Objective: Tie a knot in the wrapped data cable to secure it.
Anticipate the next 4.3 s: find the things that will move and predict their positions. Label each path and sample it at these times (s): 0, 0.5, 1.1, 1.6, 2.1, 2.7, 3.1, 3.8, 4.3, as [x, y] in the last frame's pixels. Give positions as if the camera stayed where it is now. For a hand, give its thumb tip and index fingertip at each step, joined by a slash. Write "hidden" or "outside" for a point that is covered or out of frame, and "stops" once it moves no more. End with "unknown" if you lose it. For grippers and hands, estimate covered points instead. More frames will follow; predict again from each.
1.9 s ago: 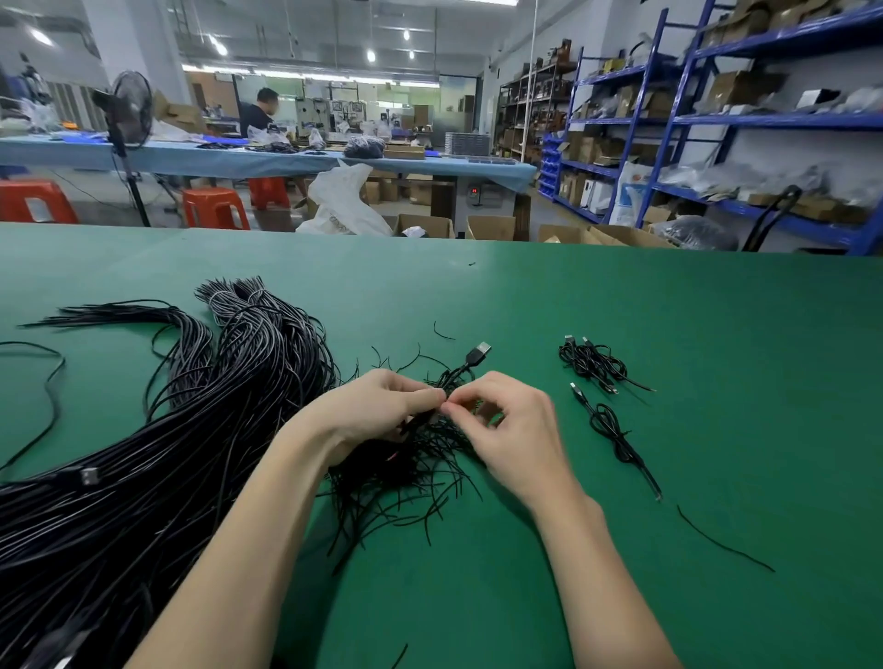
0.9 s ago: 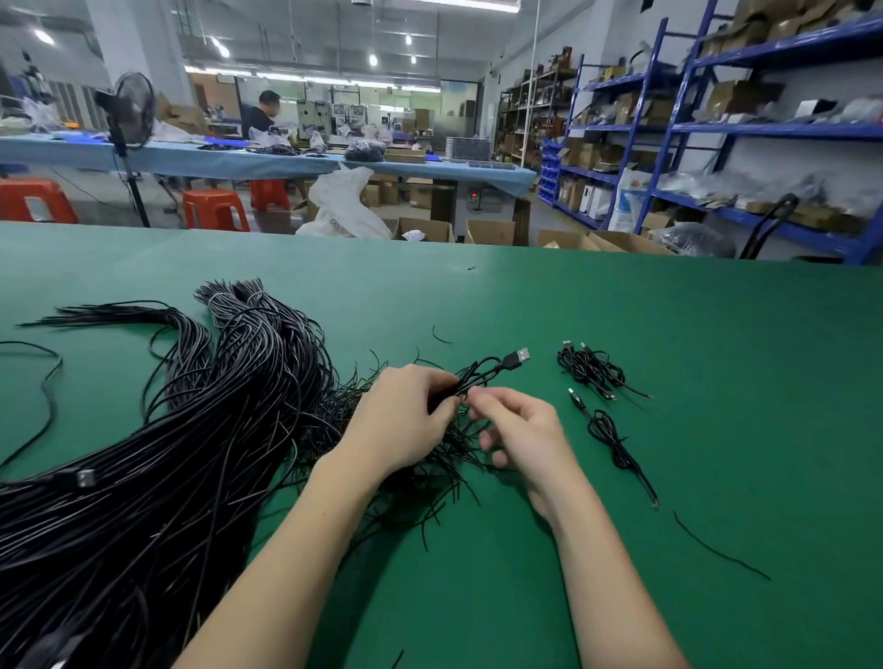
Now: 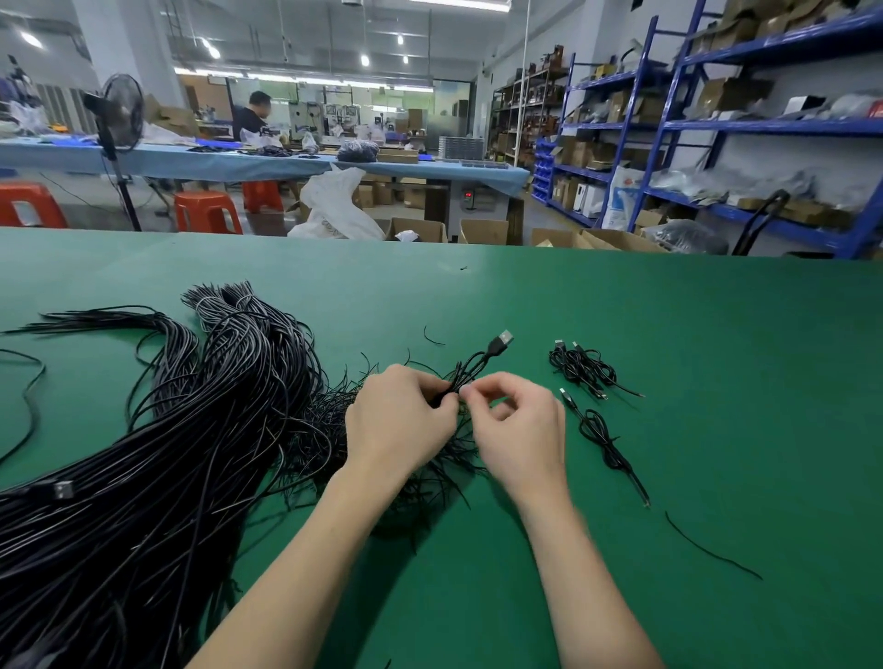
black USB data cable: [458, 381] [463, 371] [480, 397] [449, 397] [441, 390] [438, 393] [433, 393] [433, 390] [445, 396]
left hand: [452, 389]/[452, 384] [466, 384]/[460, 390] [475, 382]/[465, 361] [429, 360]/[430, 354] [438, 365]/[437, 353] [451, 384]/[452, 374] [444, 383]/[443, 378] [442, 380]/[446, 371] [453, 383]/[444, 371]
right hand: [469, 389]/[469, 400] [468, 379]/[473, 367] [469, 402]/[474, 386] [465, 408]/[471, 393] [457, 396]/[470, 383] [464, 401]/[458, 404] [455, 406]/[457, 406] [461, 402]/[464, 405] [453, 404]/[457, 394]

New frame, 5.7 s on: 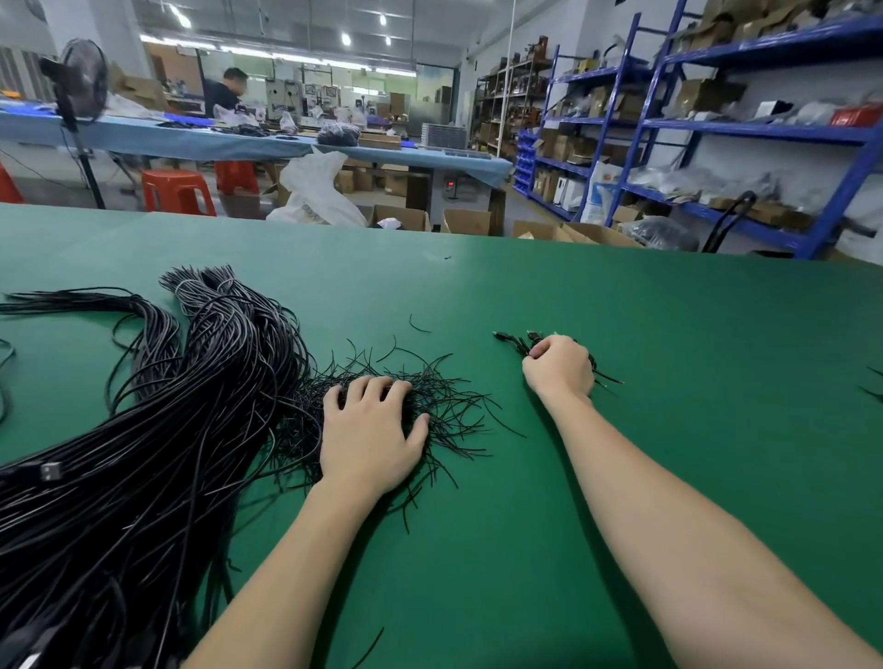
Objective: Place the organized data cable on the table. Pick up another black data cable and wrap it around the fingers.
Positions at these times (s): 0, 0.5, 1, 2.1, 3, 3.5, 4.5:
black USB data cable: hidden hidden hidden hidden [399, 359] [455, 353] [399, 349]
left hand: [424, 408]/[406, 381] [425, 401]/[404, 375] [380, 342]/[381, 347] [289, 374]/[290, 364] [399, 370]/[381, 364] [392, 388]/[388, 424] [374, 304]/[394, 323]
right hand: [537, 362]/[531, 354] [488, 338]/[489, 332] [364, 409]/[373, 375] [340, 394]/[337, 371] [406, 343]/[399, 340] [498, 331]/[498, 319] [386, 383]/[380, 380]

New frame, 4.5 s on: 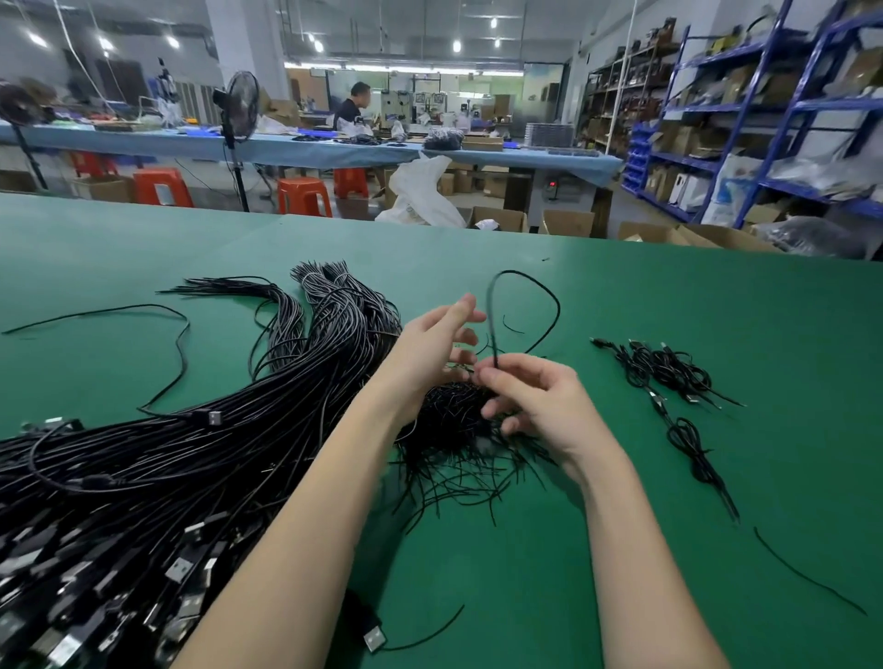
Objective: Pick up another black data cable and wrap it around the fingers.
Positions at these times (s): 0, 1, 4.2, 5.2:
black USB data cable: [494, 345] [506, 364] [474, 335] [488, 346]
left hand: [473, 300]/[490, 320] [491, 317]/[498, 325] [517, 318]/[552, 389] [521, 344]/[538, 366]
right hand: [479, 376]/[474, 373] [525, 395]/[521, 392] [515, 427]/[502, 419] [517, 354]/[509, 361]

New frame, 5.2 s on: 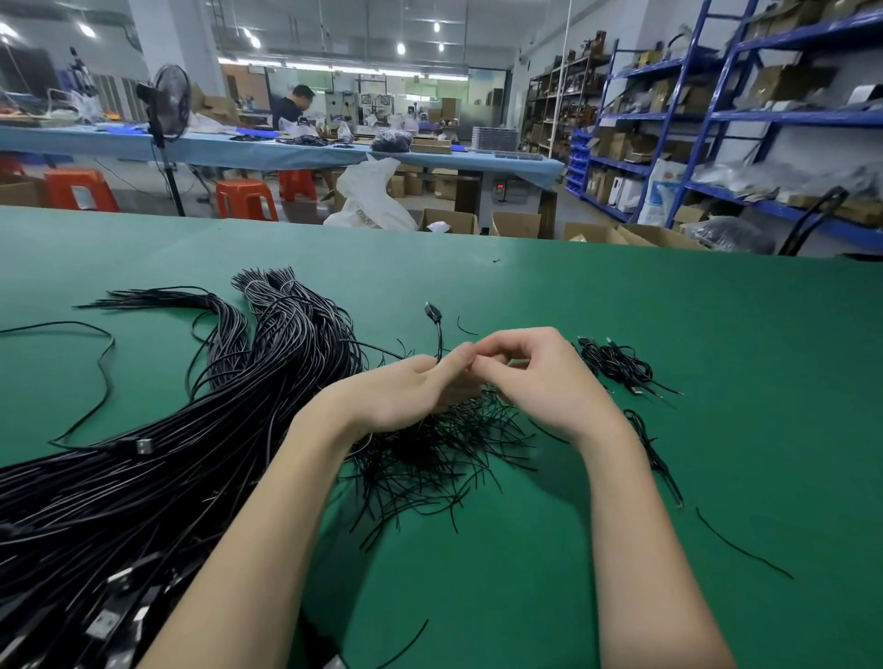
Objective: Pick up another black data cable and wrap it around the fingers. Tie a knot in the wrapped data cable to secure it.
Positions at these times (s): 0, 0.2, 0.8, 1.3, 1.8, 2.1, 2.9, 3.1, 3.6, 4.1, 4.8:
black USB data cable: [441, 352] [451, 343] [446, 356] [466, 376] [457, 340] [446, 339] [447, 354] [470, 350] [480, 345] [471, 336] [484, 385]
left hand: [474, 348]/[492, 368] [455, 319]/[477, 340] [449, 295]/[497, 305] [488, 381]/[471, 432] [448, 298]/[475, 312] [426, 283]/[495, 305] [472, 340]/[472, 393] [464, 314]/[487, 354] [486, 311]/[517, 346] [491, 331]/[474, 371] [503, 395]/[482, 417]
right hand: [470, 358]/[462, 366] [468, 345]/[448, 337] [444, 400]/[439, 424] [474, 374]/[480, 376] [469, 358]/[453, 365] [453, 376]/[441, 401] [480, 368]/[469, 367] [469, 374]/[465, 375] [452, 409]/[441, 446] [463, 430]/[461, 399] [469, 357]/[457, 372]

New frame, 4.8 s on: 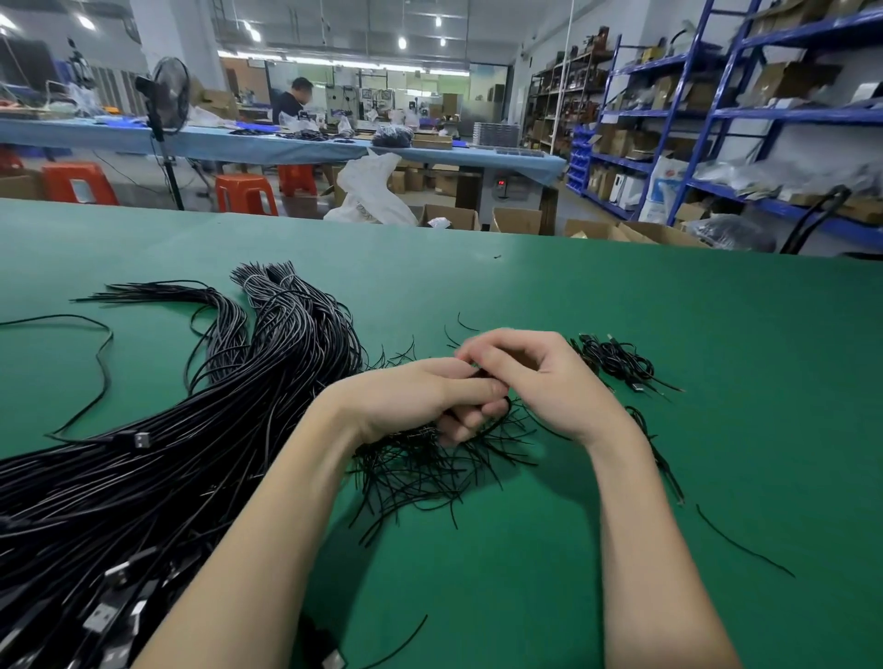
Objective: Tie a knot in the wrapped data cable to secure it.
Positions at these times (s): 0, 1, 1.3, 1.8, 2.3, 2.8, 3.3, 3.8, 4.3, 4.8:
black USB data cable: [486, 381] [478, 419] [465, 412] [490, 384] [492, 403] [511, 390] [481, 412] [491, 406] [510, 406] [497, 369]
left hand: [505, 391]/[483, 412] [499, 399]/[485, 428] [498, 414]/[484, 442] [510, 386]/[501, 415] [502, 384]/[483, 377] [494, 372]/[488, 390] [487, 374]/[486, 377] [500, 416]/[496, 386] [525, 424]/[483, 403] [511, 370]/[504, 404]
right hand: [470, 352]/[458, 367] [492, 424]/[475, 386] [487, 423]/[476, 394] [503, 399]/[496, 389] [502, 383]/[500, 371] [521, 346]/[526, 361] [492, 391]/[505, 377] [490, 398]/[490, 413] [500, 386]/[501, 399] [494, 341]/[475, 373]

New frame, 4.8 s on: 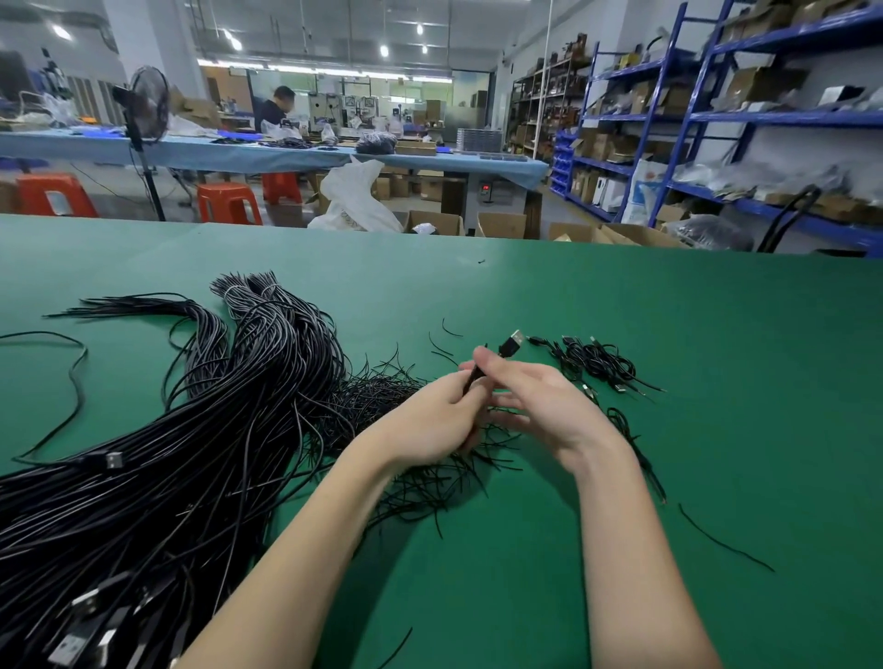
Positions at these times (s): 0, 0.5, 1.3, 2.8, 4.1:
black USB data cable: [479, 375] [478, 373] [467, 398] [430, 352] [459, 352]
left hand: [493, 376]/[487, 410] [498, 378]/[503, 395] [481, 383]/[478, 399] [431, 360]/[437, 382] [457, 361]/[450, 389]
right hand: [474, 348]/[458, 380] [473, 355]/[455, 364] [465, 357]/[455, 374] [459, 424]/[466, 425] [469, 366]/[469, 365]

